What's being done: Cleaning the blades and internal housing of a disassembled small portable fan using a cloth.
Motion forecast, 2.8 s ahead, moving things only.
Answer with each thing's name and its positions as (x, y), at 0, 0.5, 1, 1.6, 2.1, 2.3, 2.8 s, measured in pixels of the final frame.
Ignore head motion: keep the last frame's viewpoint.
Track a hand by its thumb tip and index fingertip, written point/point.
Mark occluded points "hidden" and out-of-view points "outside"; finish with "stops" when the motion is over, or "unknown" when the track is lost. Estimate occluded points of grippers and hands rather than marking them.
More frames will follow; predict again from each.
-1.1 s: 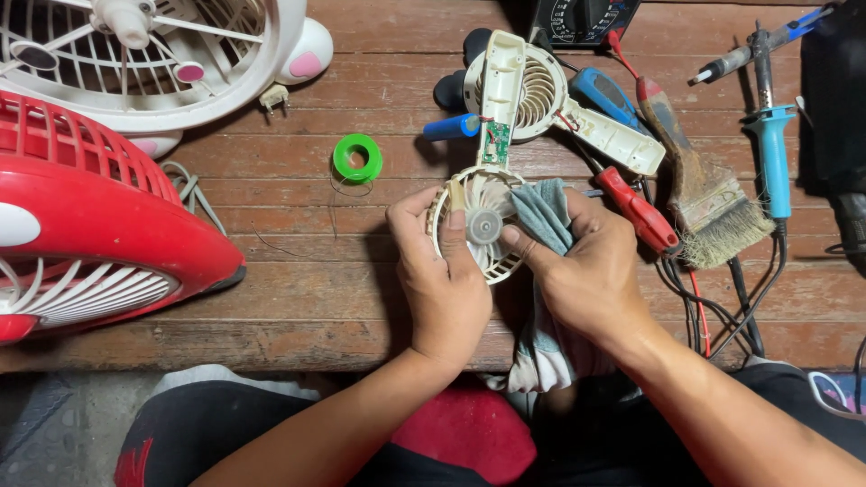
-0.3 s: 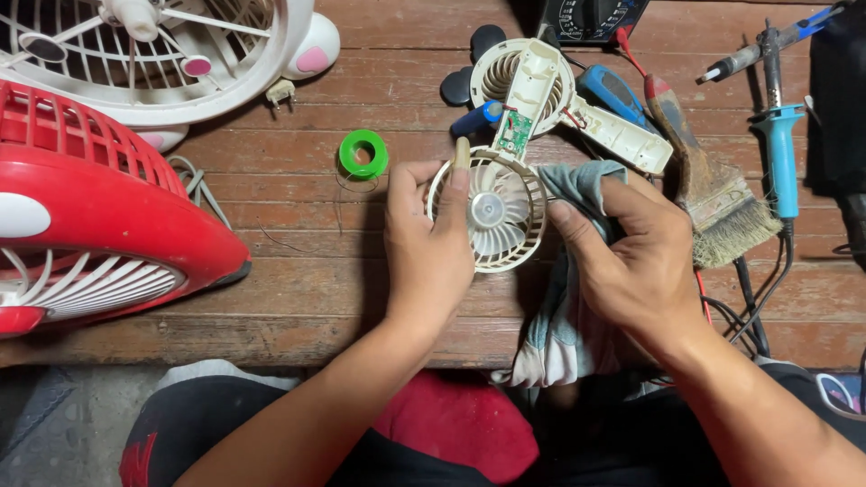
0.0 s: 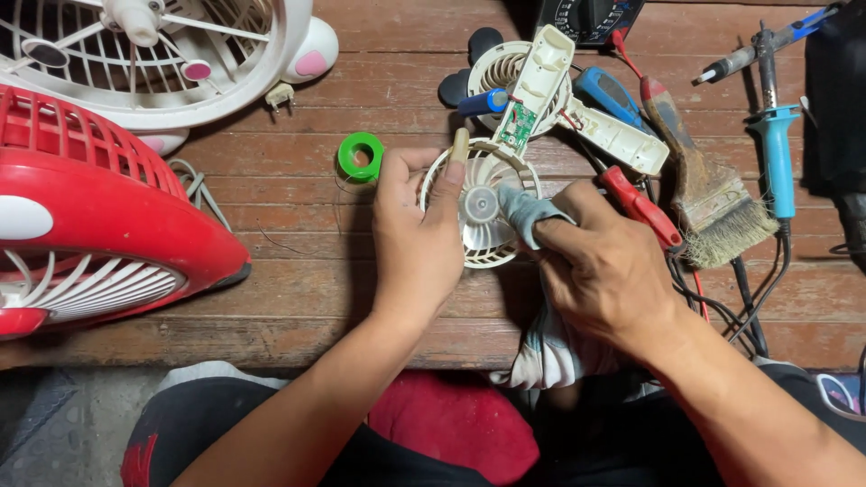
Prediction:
small cream portable fan body with circuit board and battery: (490, 184) (493, 190) (494, 189) (499, 190) (499, 180) (509, 189) (480, 176)
blue-grey and white cloth: (549, 304) (555, 309) (556, 310) (563, 307) (574, 288) (571, 298) (581, 311)
left hand: (453, 165)/(442, 162) (457, 170)/(447, 166) (462, 167)/(451, 163) (465, 167)/(455, 167) (430, 145)/(436, 176) (428, 150)/(462, 155) (473, 142)/(459, 121)
right hand: (534, 246)/(542, 244) (551, 239)/(546, 243) (559, 251)/(540, 252) (571, 248)/(576, 257) (572, 204)/(586, 214) (554, 219)/(577, 229) (541, 250)/(594, 260)

